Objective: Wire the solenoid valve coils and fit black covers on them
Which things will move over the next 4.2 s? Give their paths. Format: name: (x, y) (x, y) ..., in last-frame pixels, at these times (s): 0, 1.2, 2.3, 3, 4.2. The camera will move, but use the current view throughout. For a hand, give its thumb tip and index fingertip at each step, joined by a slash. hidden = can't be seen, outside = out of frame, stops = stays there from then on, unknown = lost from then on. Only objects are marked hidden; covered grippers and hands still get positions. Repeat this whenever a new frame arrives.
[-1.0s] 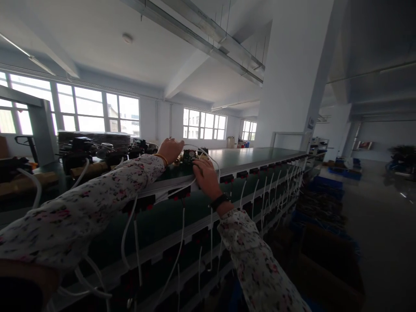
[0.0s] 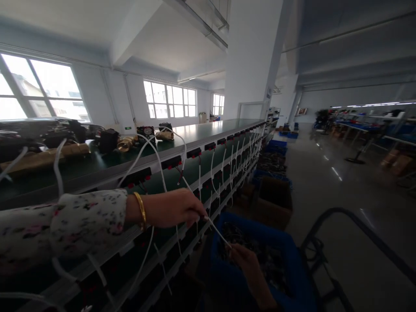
white power lead with connector: (188, 186) (205, 204) (204, 208) stops
left hand: (199, 218)/(206, 230) (204, 206)/(207, 208) (206, 210)/(206, 214) (204, 212)/(201, 214) (202, 210)/(201, 215)
right hand: (232, 250)/(227, 251) (223, 214)/(222, 214) (213, 210)/(209, 210) (209, 211)/(205, 211) (208, 212)/(206, 214)

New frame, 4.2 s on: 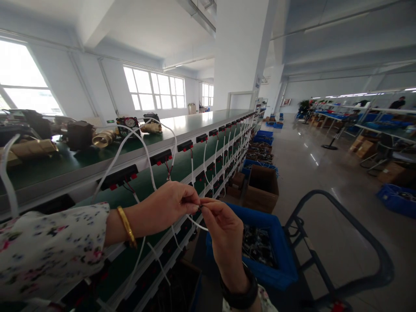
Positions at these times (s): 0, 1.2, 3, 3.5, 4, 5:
brass valve with black actuator: (128, 127) (128, 127) (128, 127) (128, 127) (97, 144) (107, 137)
white valve cable: (151, 175) (151, 174) (139, 174) (133, 187) (61, 212) (175, 171)
white valve cable: (174, 136) (174, 136) (107, 181) (184, 141) (182, 147) (182, 134)
left hand: (197, 208)/(196, 213) (192, 211)/(193, 216) (126, 131)/(125, 141) (118, 148)/(110, 154) (123, 137)/(103, 141) (170, 156)/(171, 162)
right hand: (203, 210)/(202, 212) (201, 215)/(203, 219) (132, 130)/(134, 137) (179, 130)/(171, 132) (169, 133)/(161, 136) (218, 138)/(215, 140)

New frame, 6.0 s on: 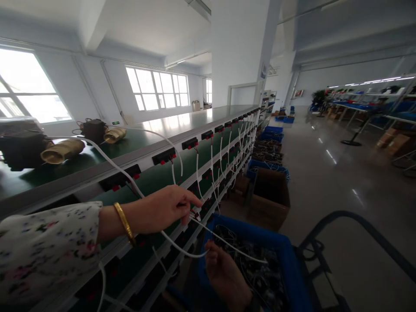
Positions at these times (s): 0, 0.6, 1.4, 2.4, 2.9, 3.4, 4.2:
white valve cable: (138, 191) (136, 192) (133, 188) (159, 222) (161, 218) (122, 192) (122, 203)
white power lead with connector: (195, 212) (184, 224) (196, 206) (190, 208) (188, 209) (182, 210) (139, 215)
left hand: (190, 210)/(203, 209) (199, 207)/(193, 213) (197, 211)/(202, 210) (205, 189)/(195, 208) (200, 196)/(190, 203) (189, 180)/(184, 193) (192, 216)/(193, 211)
right hand: (211, 245)/(212, 246) (215, 226)/(211, 228) (211, 205)/(211, 209) (211, 203)/(209, 208) (217, 197)/(215, 202) (197, 190)/(197, 194) (196, 208)/(196, 212)

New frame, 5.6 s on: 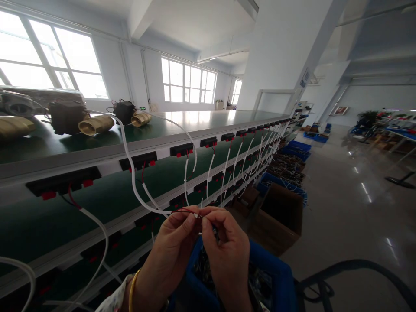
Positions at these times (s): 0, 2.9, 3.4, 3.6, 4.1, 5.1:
white valve cable: (134, 180) (159, 169) stops
white valve cable: (185, 132) hidden (217, 187) (203, 188) (204, 185) (200, 187)
white power lead with connector: (153, 199) (161, 212) stops
white power lead with connector: (186, 180) (216, 170) (222, 183) (226, 188) (232, 189) (233, 187)
left hand: (198, 216)/(196, 213) (212, 155)/(211, 158) (224, 178)/(233, 185) (230, 178)/(237, 181) (241, 179)/(244, 182) (247, 172)/(244, 172)

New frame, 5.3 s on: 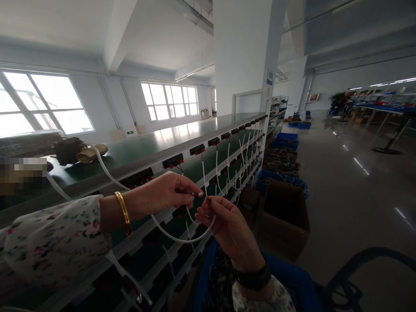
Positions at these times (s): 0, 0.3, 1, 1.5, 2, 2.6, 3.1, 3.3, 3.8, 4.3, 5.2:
white valve cable: (156, 223) (170, 215) (104, 204) (102, 208) (82, 217) (82, 215) (87, 210) stops
white power lead with connector: (190, 214) (190, 215) (142, 196) (140, 211) (141, 213) (136, 217) (144, 210) (150, 210) (145, 211) (149, 208) (150, 207)
left hand: (197, 201)/(204, 198) (196, 203)/(202, 202) (180, 214)/(180, 216) (178, 235)/(177, 223) (170, 234)/(169, 231) (167, 237)/(169, 234) (172, 235)/(171, 232) (170, 235)/(169, 234) (166, 230)/(168, 229) stops
right hand: (214, 201)/(209, 201) (209, 199)/(207, 198) (190, 210)/(188, 209) (182, 220)/(181, 223) (186, 223)/(185, 226) (185, 230)/(183, 232) (176, 228)/(177, 232) (176, 233)/(176, 237) (181, 225)/(179, 230) (176, 234)/(174, 239) (175, 233)/(172, 239)

